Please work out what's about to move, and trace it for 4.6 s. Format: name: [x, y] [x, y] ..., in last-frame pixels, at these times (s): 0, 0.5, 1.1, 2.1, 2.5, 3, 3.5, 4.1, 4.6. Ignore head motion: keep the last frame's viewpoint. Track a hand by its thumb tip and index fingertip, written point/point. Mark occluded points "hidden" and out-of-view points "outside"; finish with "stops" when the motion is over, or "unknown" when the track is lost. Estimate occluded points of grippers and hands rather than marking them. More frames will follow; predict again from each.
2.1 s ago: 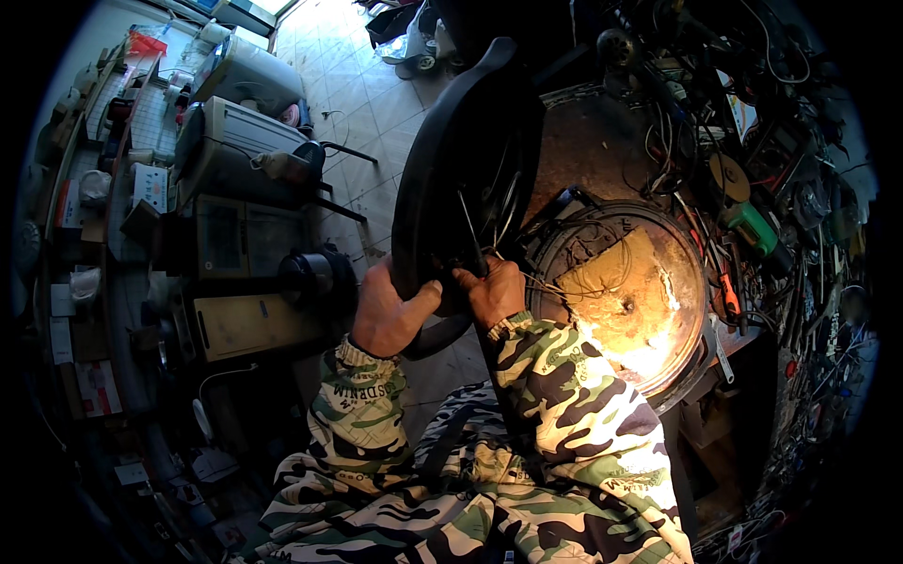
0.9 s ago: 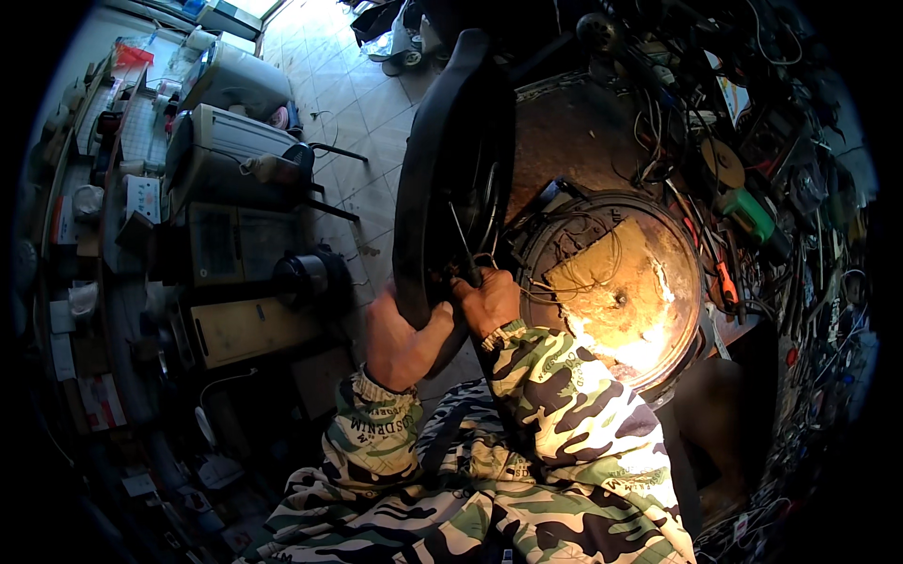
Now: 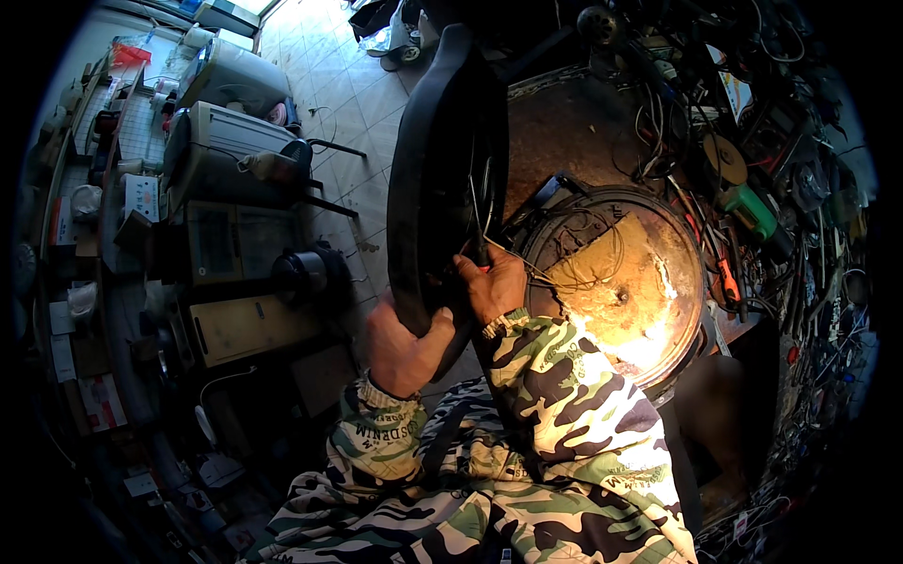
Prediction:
red and black screwdriver: [481, 243] [486, 243] [482, 243] [487, 238] [493, 235] [503, 270] [474, 276] [477, 260] [472, 262]
thin beige wires: [532, 268] [530, 269] [530, 267] [535, 269] [543, 271] [536, 278] [560, 288] [546, 285] [545, 285]
right hand: [462, 259]/[467, 255] [468, 260]/[473, 265] [464, 260]/[471, 264] [471, 258]/[473, 262] [468, 252]/[474, 256] [481, 288]/[485, 288] [481, 283]/[482, 242] [476, 278]/[480, 259] [470, 284]/[468, 265]

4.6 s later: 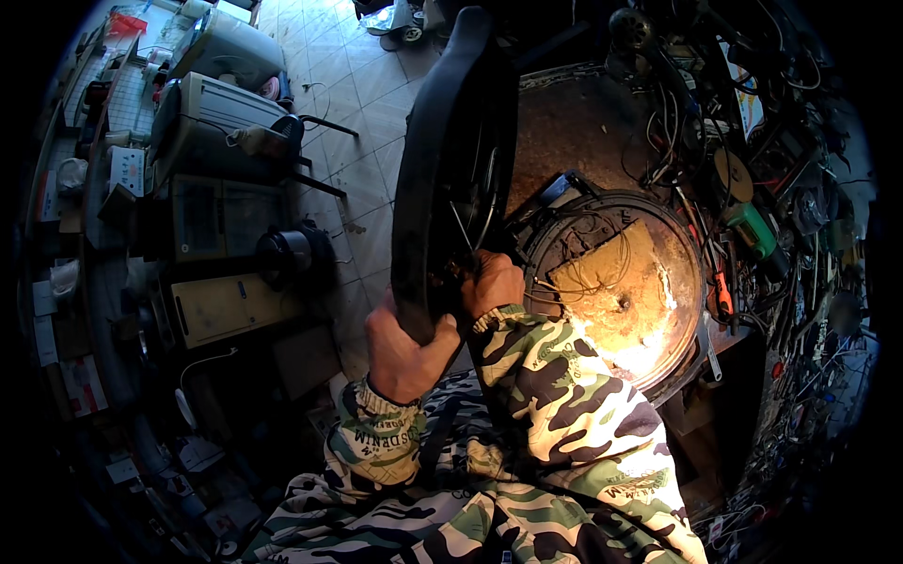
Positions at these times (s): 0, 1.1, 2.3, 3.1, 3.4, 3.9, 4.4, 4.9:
right hand: [469, 278]/[469, 259] [466, 279]/[469, 261] [464, 277]/[470, 258] [464, 280]/[472, 258] [467, 279]/[475, 257] [470, 284]/[475, 257] [473, 273]/[475, 255] [475, 260]/[477, 250]

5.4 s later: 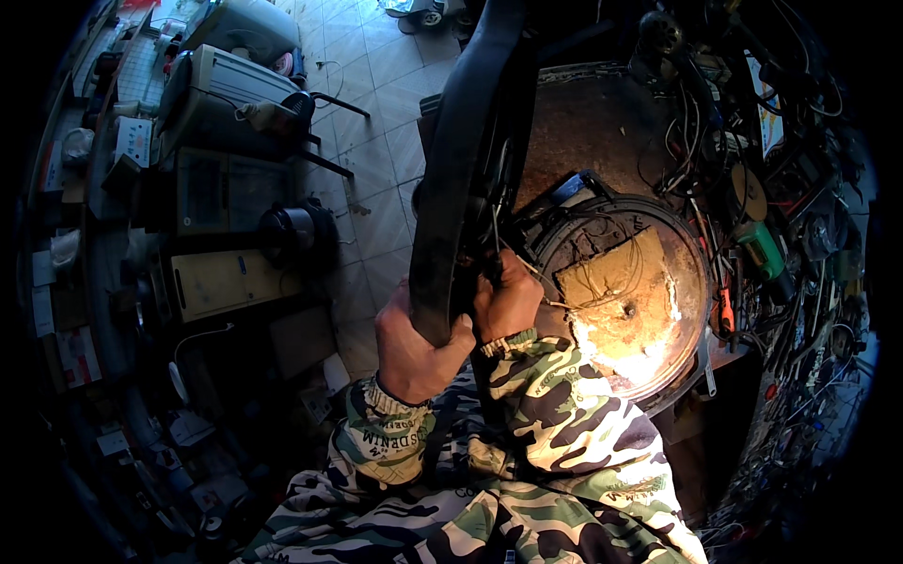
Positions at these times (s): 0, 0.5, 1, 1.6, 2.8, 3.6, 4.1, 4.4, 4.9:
black plastic griddle cover: [473, 169] [465, 171] [460, 179] [458, 176] [463, 171] [462, 173] [469, 181] [460, 176] [425, 179]
red and black screwdriver: [498, 259] [531, 257] [696, 333] [694, 392] [662, 378] [672, 386] [690, 370] [705, 390] [685, 400]
thin beige wires: [550, 298] [575, 305] [634, 302] [598, 330] stops
left hand: [461, 321]/[451, 281] [458, 319]/[448, 285] [449, 309]/[443, 277] [436, 307]/[428, 269] [437, 313]/[425, 264] [444, 308]/[430, 268] [460, 311]/[454, 286] [448, 307]/[443, 278] [407, 290]/[407, 269]
right hand: [489, 273]/[489, 263] [494, 265]/[498, 258] [681, 318]/[677, 305] [680, 384]/[676, 373] [644, 373]/[647, 367] [653, 377]/[651, 372] [667, 367]/[667, 364] [689, 374]/[691, 371] [666, 391]/[665, 390]

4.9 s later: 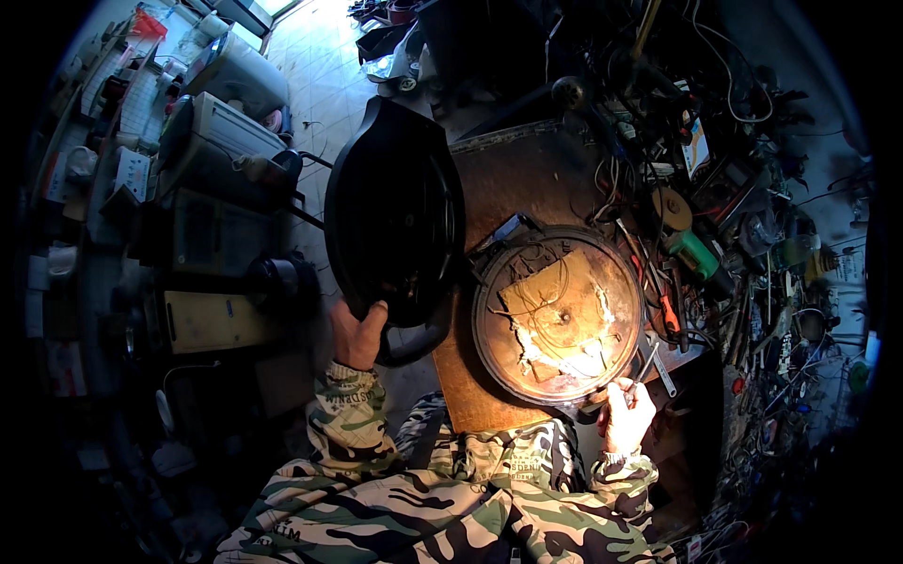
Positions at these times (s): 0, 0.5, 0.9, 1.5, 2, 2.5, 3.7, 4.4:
black plastic griddle cover: [395, 220] [401, 217] [392, 222] [384, 229] [351, 241] [328, 274] [340, 227] [318, 219]
red and black screwdriver: [634, 391] [572, 407] [543, 393] [539, 375] [443, 406] [354, 397] [397, 330] [405, 302]
left hand: [382, 301]/[383, 288] [390, 300]/[387, 288] [378, 303]/[376, 290] [354, 304]/[352, 287] [311, 294]/[319, 282] [288, 321]/[300, 311] [267, 264]/[295, 254] [248, 273]/[270, 256]
right hand: [613, 385]/[614, 385] [550, 406]/[554, 402] [524, 393]/[530, 386] [523, 378]/[527, 376] [424, 400]/[434, 395] [350, 407]/[350, 382] [389, 316]/[400, 311] [393, 297]/[405, 295]

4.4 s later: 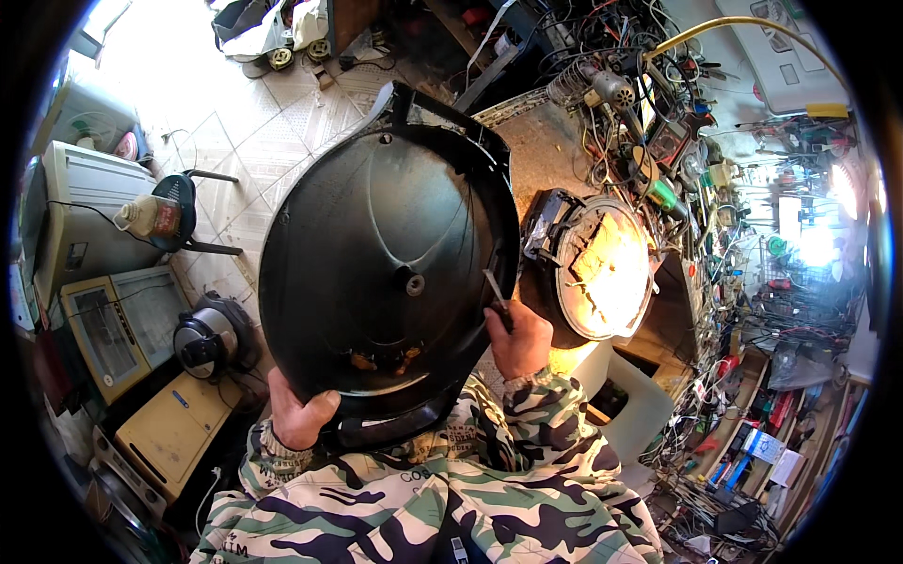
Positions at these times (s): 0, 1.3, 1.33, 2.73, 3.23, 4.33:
black plastic griddle cover: [392, 268] [300, 277] [293, 276] [311, 268] [285, 223] [269, 129]
red and black screwdriver: [505, 313] [522, 327] [521, 326] [427, 275] [430, 258] [254, 134]
left hand: [330, 393]/[332, 349] [263, 388]/[257, 364] [260, 388]/[254, 367] [263, 383]/[260, 356] [247, 295]/[251, 277] [219, 122]/[230, 136]
right hand: [490, 315]/[498, 306] [499, 318]/[499, 315] [497, 318]/[497, 314] [423, 274]/[429, 268] [418, 254]/[421, 253] [247, 135]/[263, 127]

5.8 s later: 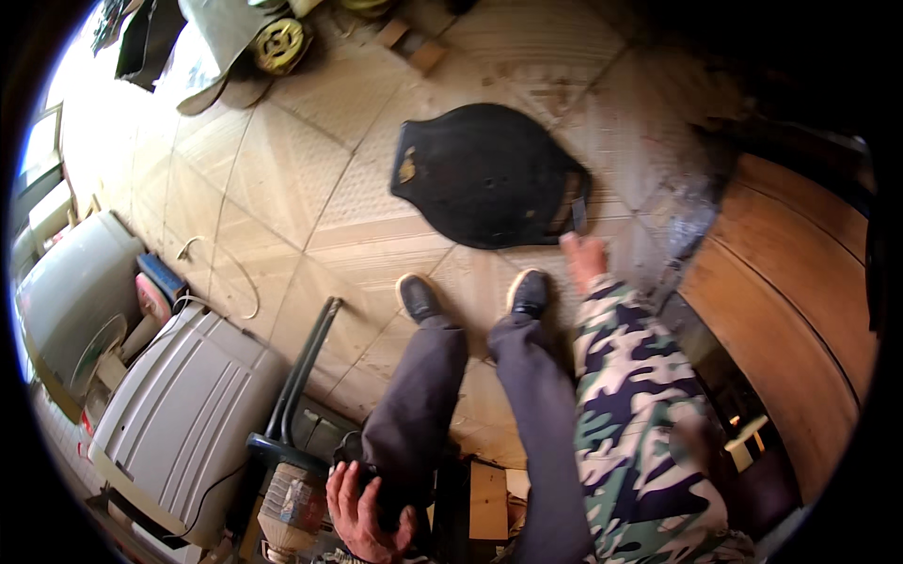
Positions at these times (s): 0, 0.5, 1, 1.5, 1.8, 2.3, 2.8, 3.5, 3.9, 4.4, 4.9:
red and black screwdriver: [580, 226] [457, 488] [586, 514] [642, 515] [661, 514] [732, 540] [779, 509] [791, 499] [793, 500] [794, 494] [811, 480]
left hand: [405, 506]/[374, 477] [443, 520]/[427, 503] [362, 522]/[349, 506] [587, 554]/[578, 542] outside/[695, 562] [744, 556]/[751, 545] [756, 545]/[759, 536] [756, 547]/[759, 539] unknown
right hand: [566, 238]/[574, 255] [450, 498]/[460, 481] [569, 515]/[569, 508] [588, 510]/[586, 504] [659, 516]/[659, 511] [731, 544]/[734, 534] [776, 514]/[779, 506] [790, 504]/[791, 495] [792, 504]/[795, 495] [792, 499]/[793, 491] [809, 486]/[812, 477]

